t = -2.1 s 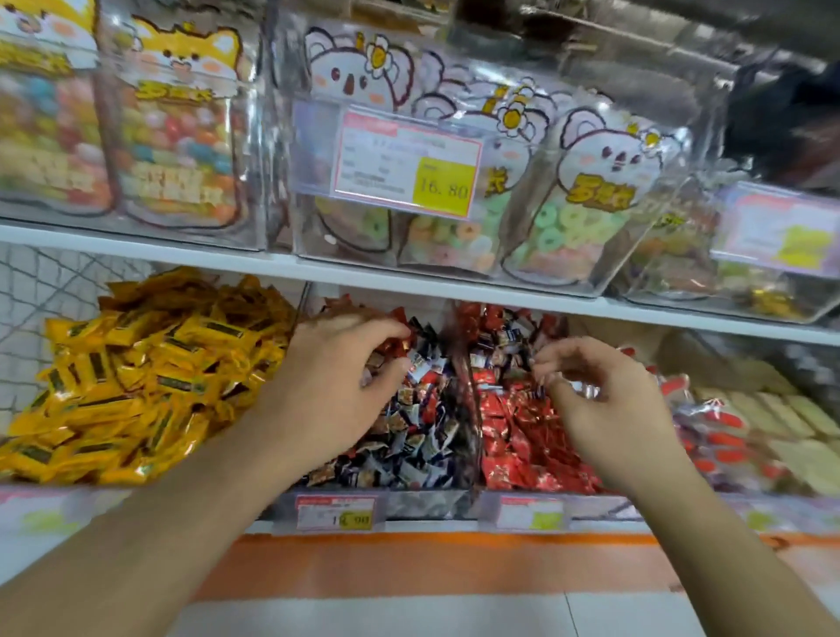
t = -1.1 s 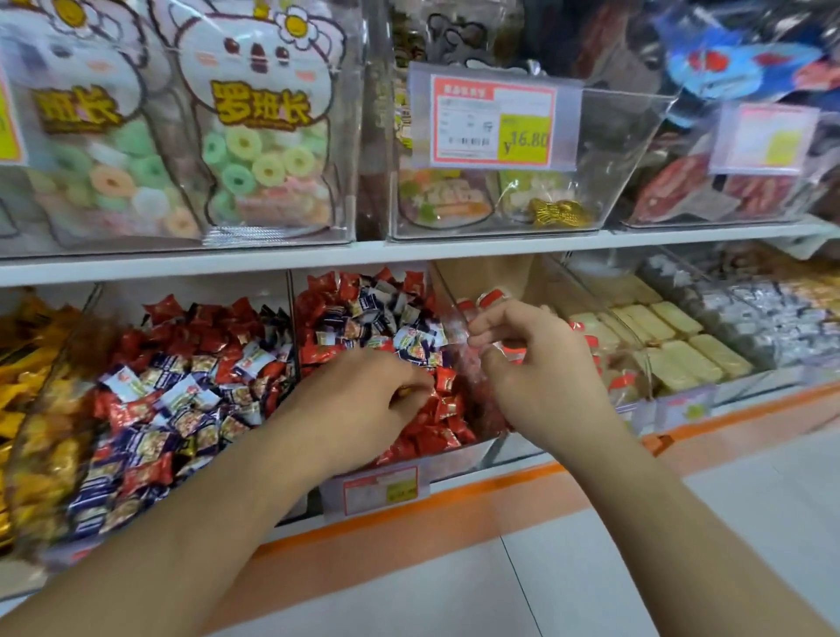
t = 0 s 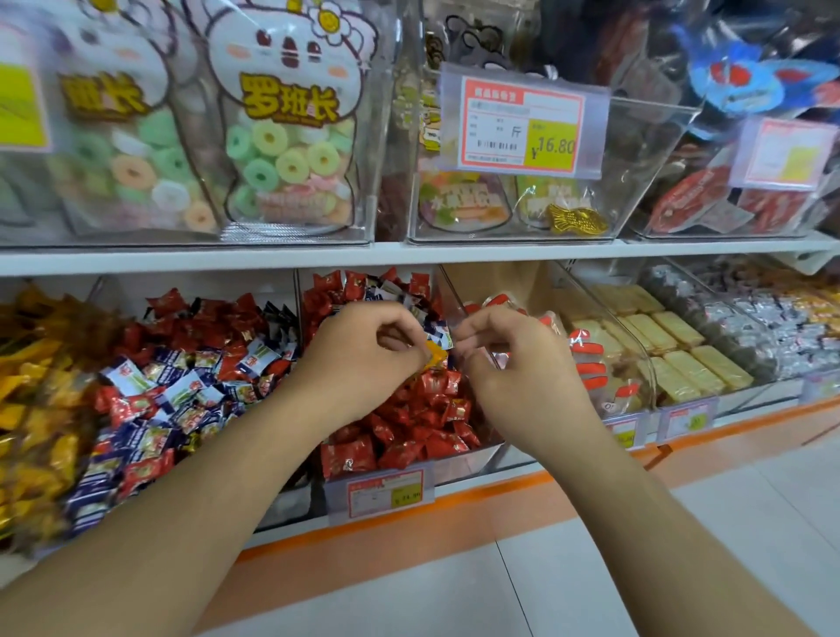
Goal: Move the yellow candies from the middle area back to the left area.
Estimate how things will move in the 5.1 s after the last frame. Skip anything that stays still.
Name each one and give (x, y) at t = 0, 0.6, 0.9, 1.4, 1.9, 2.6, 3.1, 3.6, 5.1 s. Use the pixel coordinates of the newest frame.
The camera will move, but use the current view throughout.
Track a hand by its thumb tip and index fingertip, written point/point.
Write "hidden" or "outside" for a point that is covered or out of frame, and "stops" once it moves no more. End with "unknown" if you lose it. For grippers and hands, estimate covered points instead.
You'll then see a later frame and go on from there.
yellow wrapped candy: (434, 355) (258, 371) hidden hidden hidden hidden hidden hidden hidden
left hand: (427, 351)/(427, 352) (264, 386)/(252, 359) outside (41, 325)/(46, 294) (409, 374)/(416, 338) (401, 372)/(412, 371) (439, 387)/(451, 365) (432, 410)/(446, 391) (449, 423)/(458, 405)
right hand: (480, 354)/(457, 343) (275, 363)/(274, 357) (170, 370)/(145, 373) (274, 357)/(242, 352) (475, 373)/(445, 354) (479, 361)/(461, 356) stops

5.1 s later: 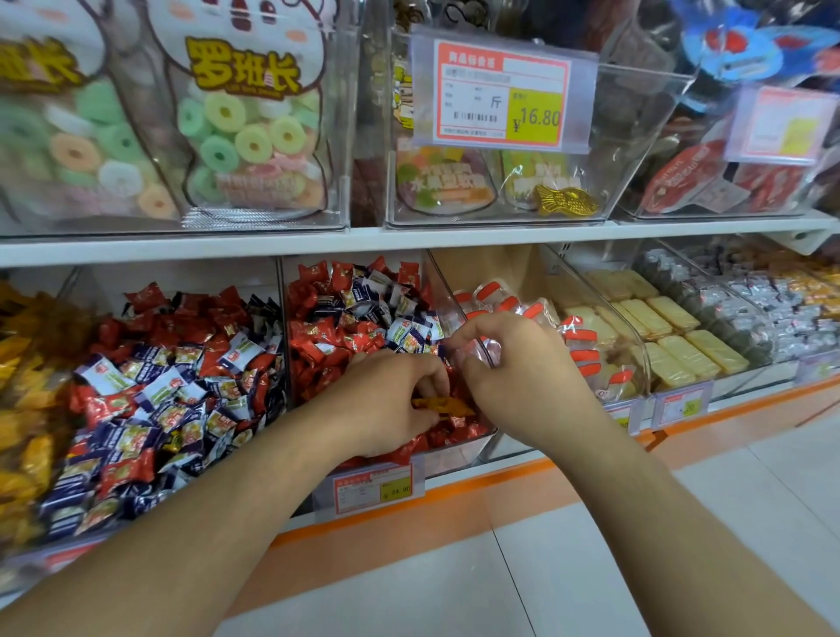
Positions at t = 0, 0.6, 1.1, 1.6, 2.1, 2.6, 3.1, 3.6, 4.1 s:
yellow wrapped candy: (444, 406) (353, 361) hidden hidden hidden hidden hidden hidden hidden
yellow wrapped candy: hidden hidden hidden hidden hidden (343, 453) (343, 453) (343, 453) (364, 432)
left hand: (439, 414)/(448, 396) (367, 374)/(366, 351) outside (133, 347)/(145, 297) (337, 402)/(327, 324) (339, 405)/(331, 341) (338, 407)/(332, 352) (337, 409)/(333, 354) (338, 409)/(335, 361)
right hand: (467, 351)/(448, 343) (380, 347)/(383, 363) (234, 352)/(220, 363) (378, 335)/(354, 328) (372, 431)/(357, 405) (386, 384)/(379, 356) (359, 447)/(350, 414) (393, 385)/(380, 358) (402, 432)/(371, 407)

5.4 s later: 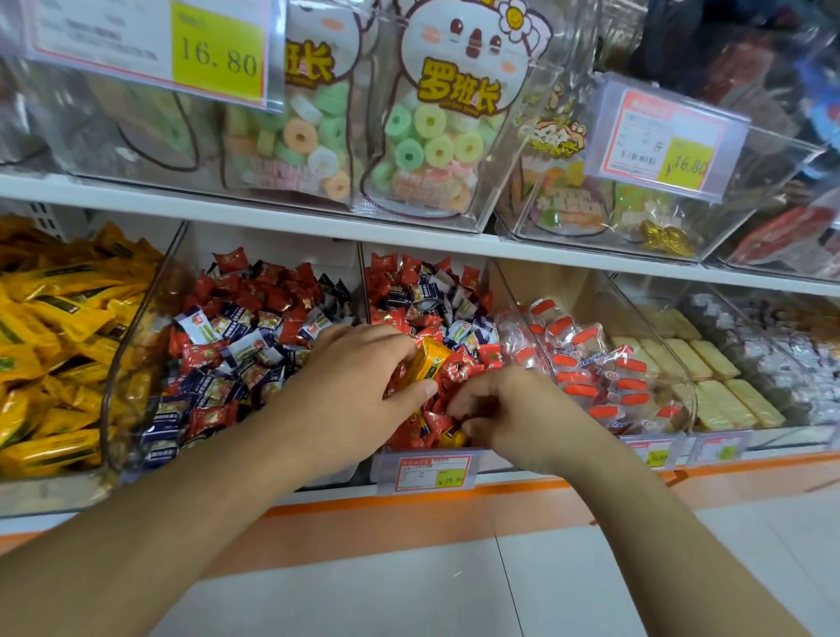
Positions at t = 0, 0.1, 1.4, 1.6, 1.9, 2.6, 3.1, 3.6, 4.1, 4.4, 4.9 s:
yellow wrapped candy: (425, 363) (423, 362) (5, 295) outside hidden hidden hidden hidden hidden hidden hidden
yellow wrapped candy: (450, 437) (453, 432) (227, 339) outside hidden hidden hidden hidden hidden hidden hidden
yellow wrapped candy: hidden hidden hidden hidden hidden (396, 392) (396, 392) (399, 397) (361, 347) (189, 313) hidden
left hand: (441, 373)/(411, 374) (440, 373)/(411, 374) (200, 330)/(198, 330) outside outside (351, 363)/(362, 300) (392, 389)/(400, 316) (391, 388)/(399, 317) (373, 386)/(369, 342) (221, 339)/(206, 320) (31, 297)/(0, 221)
right hand: (473, 425)/(452, 419) (475, 425)/(453, 416) (213, 366)/(230, 325) (232, 336)/(212, 325) (258, 342)/(221, 332) (430, 375)/(403, 363) (456, 394)/(438, 399) (402, 409)/(395, 395) (371, 356)/(383, 342) (293, 355)/(287, 346) (315, 322)/(284, 321)

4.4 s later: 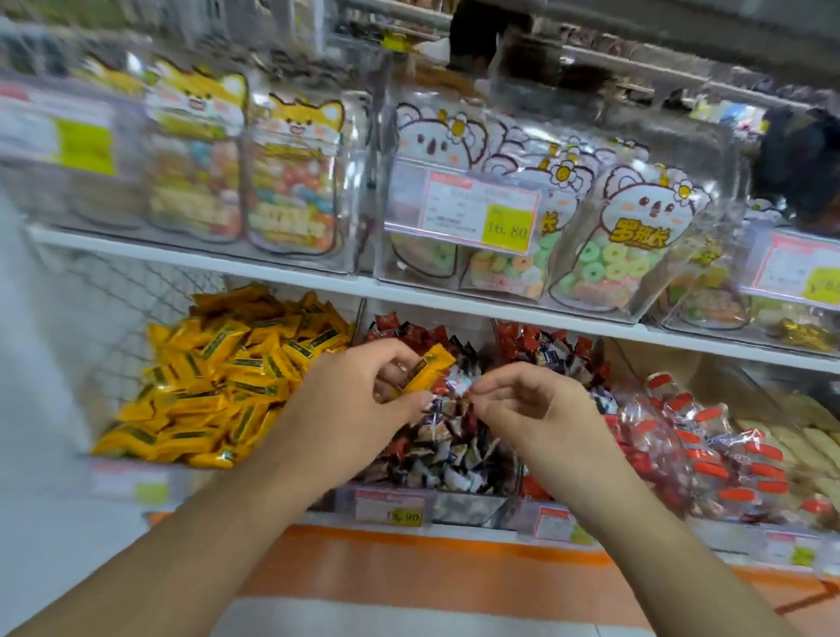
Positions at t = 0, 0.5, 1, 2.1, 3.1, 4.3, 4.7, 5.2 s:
left hand: (436, 389)/(427, 375) (300, 347)/(283, 295) (425, 386)/(425, 339) (490, 441)/(497, 417) (472, 419)/(478, 404) (481, 406)/(490, 384) (469, 438)/(474, 409) (464, 418)/(466, 412)
right hand: (478, 406)/(476, 399) (489, 381)/(471, 379) (613, 396)/(594, 383) (564, 406)/(549, 405) (564, 408)/(551, 408) (575, 389)/(571, 402) (556, 411)/(537, 405) (554, 405)/(539, 405)

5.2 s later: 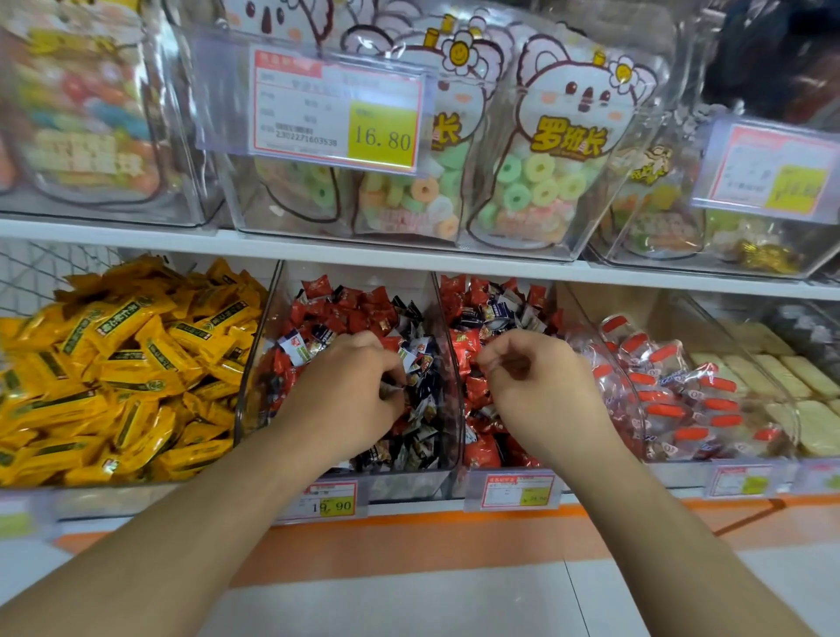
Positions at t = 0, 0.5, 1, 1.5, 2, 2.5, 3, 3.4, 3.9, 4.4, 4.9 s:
red wrapped candy: hidden hidden hidden (395, 420) (425, 375) (456, 373) hidden hidden hidden hidden hidden
red wrapped candy: hidden hidden hidden hidden hidden hidden hidden (397, 406) (426, 365) hidden hidden
left hand: (402, 388)/(405, 381) (401, 395)/(412, 384) (413, 427)/(407, 390) (406, 410)/(412, 404) (423, 361)/(427, 353) (449, 399)/(448, 364) (375, 383)/(387, 379) (397, 412)/(410, 397) (416, 354)/(422, 351) (396, 352)/(406, 340) (407, 361)/(413, 329)
right hand: (499, 363)/(480, 365) (509, 370)/(492, 371) (508, 376)/(487, 377) (506, 377)/(485, 378) (440, 381)/(442, 349) (458, 383)/(467, 371) (516, 381)/(504, 368) (506, 383)/(493, 372) (494, 380)/(472, 359) (495, 384)/(494, 356) (499, 385)/(490, 371)

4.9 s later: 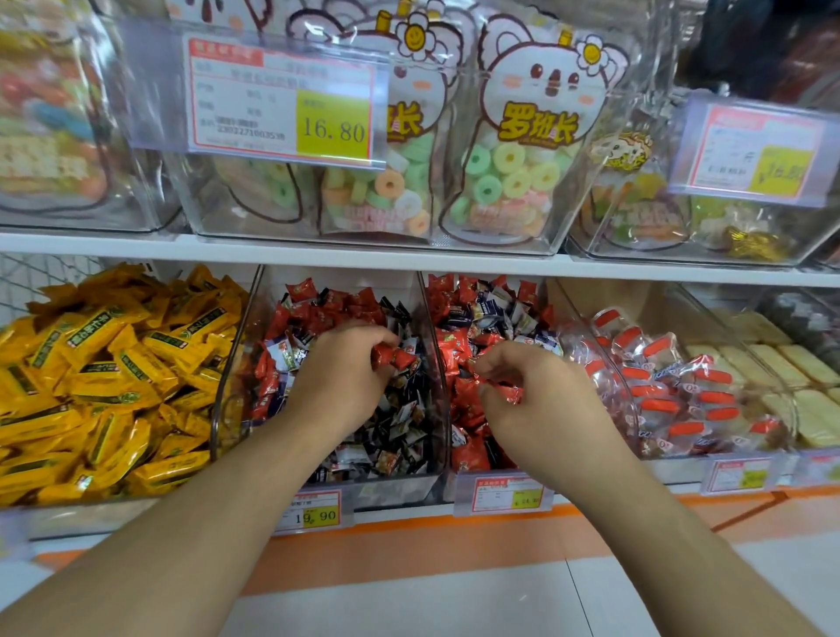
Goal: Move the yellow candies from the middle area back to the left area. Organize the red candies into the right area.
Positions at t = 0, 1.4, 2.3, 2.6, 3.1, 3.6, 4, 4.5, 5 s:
red wrapped candy: hidden hidden hidden hidden (299, 439) (285, 419) (282, 423) hidden hidden
left hand: (393, 363)/(398, 330) (408, 364)/(411, 343) (329, 331)/(345, 319) (246, 369)/(260, 330) (236, 373)/(250, 334) (237, 373)/(250, 345) (233, 369)/(252, 341) (268, 362)/(289, 344) (229, 379)/(237, 337)
right hand: (485, 385)/(476, 372) (507, 385)/(497, 381) (484, 370)/(480, 339) (381, 363)/(368, 338) (305, 409)/(304, 394) (292, 440)/(290, 418) (287, 425)/(295, 414) (478, 351)/(484, 342) (286, 387)/(277, 363)

